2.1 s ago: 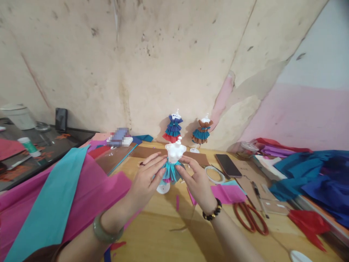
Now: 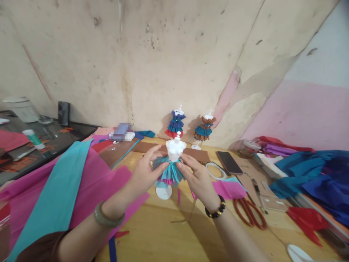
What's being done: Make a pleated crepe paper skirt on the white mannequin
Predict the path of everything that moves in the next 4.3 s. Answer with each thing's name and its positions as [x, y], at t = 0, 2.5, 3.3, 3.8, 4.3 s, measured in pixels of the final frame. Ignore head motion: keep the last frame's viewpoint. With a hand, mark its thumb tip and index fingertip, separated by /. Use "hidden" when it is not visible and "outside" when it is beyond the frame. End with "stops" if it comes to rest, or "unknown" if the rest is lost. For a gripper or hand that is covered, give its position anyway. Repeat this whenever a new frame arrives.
white mannequin with teal pleated skirt: [172, 166] [170, 158] stops
left hand: [168, 163]/[164, 147] [154, 158]/[154, 152] [165, 163]/[169, 151] [159, 156]/[159, 145] [138, 140]/[141, 137]
right hand: [178, 164]/[172, 155] [190, 154]/[187, 149] [165, 159]/[167, 149] [192, 155]/[189, 144] [201, 199]/[193, 202]

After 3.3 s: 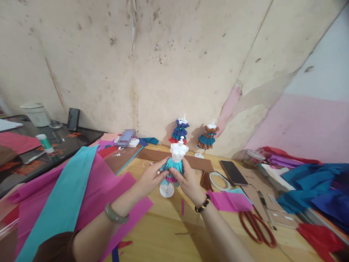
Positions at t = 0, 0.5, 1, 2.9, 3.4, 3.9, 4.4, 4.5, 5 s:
pink crepe paper strip: [228, 202] [228, 202] [228, 202] [228, 202] [224, 200] [190, 214] [181, 212] stops
curled tape backing strip: [184, 233] [184, 233] [184, 233] [215, 168] stops
left hand: [170, 171]/[174, 159] [165, 164]/[164, 153] [146, 148]/[148, 144] [143, 142]/[144, 137] [152, 147]/[153, 143] [154, 149]/[155, 141] [170, 160]/[170, 154] [171, 162]/[172, 153] [173, 163]/[175, 157]
right hand: [171, 167]/[172, 156] [197, 163]/[194, 152] [206, 211]/[197, 213] [208, 195]/[208, 192] [203, 204]/[201, 211] [197, 212]/[190, 218] [190, 172]/[188, 176] [189, 165]/[187, 162] [177, 163]/[176, 157]

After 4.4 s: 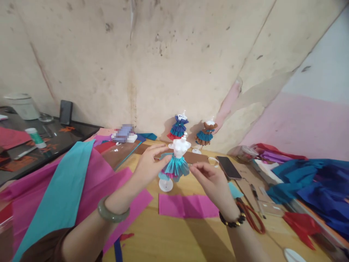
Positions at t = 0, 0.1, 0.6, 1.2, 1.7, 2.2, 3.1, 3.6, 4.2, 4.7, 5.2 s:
pink crepe paper strip: [187, 206] [187, 206] [187, 206] [187, 206] [187, 206] [182, 213] [203, 216] [200, 191] [209, 201] [207, 198] [220, 181]
left hand: [171, 156]/[171, 149] [171, 158]/[172, 149] [173, 159]/[176, 153] [174, 159]/[172, 153] [171, 156]/[171, 151] [171, 158]/[171, 154] [200, 187]/[195, 195] [193, 207]/[197, 194] [185, 204]/[183, 202] [195, 214]/[193, 206] [200, 179]/[199, 179]
right hand: [190, 167]/[188, 171] [189, 161]/[187, 158] [177, 158]/[176, 152] [177, 159]/[175, 154] [181, 161]/[176, 162] [171, 201]/[171, 198] [202, 190]/[200, 196] [207, 168]/[205, 170] [198, 173]/[195, 169] [197, 195]/[194, 196] [196, 174]/[190, 167]

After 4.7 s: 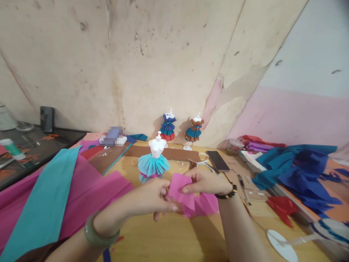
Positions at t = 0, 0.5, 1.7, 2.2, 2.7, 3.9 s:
pink crepe paper strip: [187, 195] [187, 179] [172, 201] [174, 199] [172, 198] [177, 208]
small black thread snips: hidden hidden hidden [198, 178] [191, 184] [202, 175]
left hand: [180, 211]/[179, 203] [181, 177]/[183, 177] [177, 185]/[171, 194] [179, 185]/[172, 192] [178, 185]/[171, 194] [182, 193]/[169, 203]
right hand: [182, 193]/[181, 194] [178, 172]/[175, 166] [208, 168]/[209, 164] [202, 183]/[194, 182] [193, 187]/[185, 187] [200, 174]/[200, 178]

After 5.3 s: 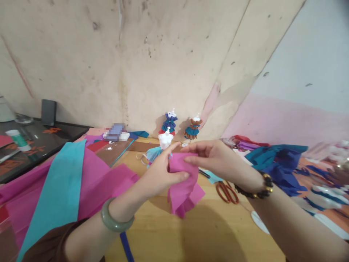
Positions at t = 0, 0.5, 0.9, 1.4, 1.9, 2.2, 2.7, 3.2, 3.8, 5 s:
pink crepe paper strip: [184, 182] [194, 152] [201, 158] [183, 187] [184, 190] [176, 185] [174, 175] [175, 164] [175, 163] [181, 179]
left hand: [191, 175]/[184, 147] [186, 185]/[184, 183] [170, 181]/[169, 185] [168, 204]/[175, 208] [162, 154]/[156, 157] [163, 151]/[160, 143] [165, 151]/[166, 147] [166, 152]/[168, 148] [167, 152]/[169, 147] [162, 149]/[158, 149]
right hand: [182, 159]/[176, 156] [260, 71]/[255, 77] [259, 124]/[259, 122] [179, 182]/[172, 175] [180, 180]/[182, 187] [178, 171]/[177, 177] [174, 161]/[172, 163] [173, 153]/[178, 158] [174, 152]/[179, 157] [203, 163]/[203, 160]

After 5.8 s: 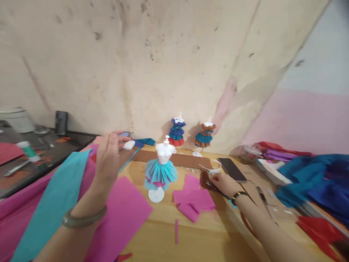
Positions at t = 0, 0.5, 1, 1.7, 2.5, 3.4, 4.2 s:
thin roll of double-sided tape: hidden [145, 173] [161, 183] [210, 214] [195, 217] [180, 214] [191, 184]
right hand: [209, 180]/[210, 177] [182, 177]/[179, 175] unknown

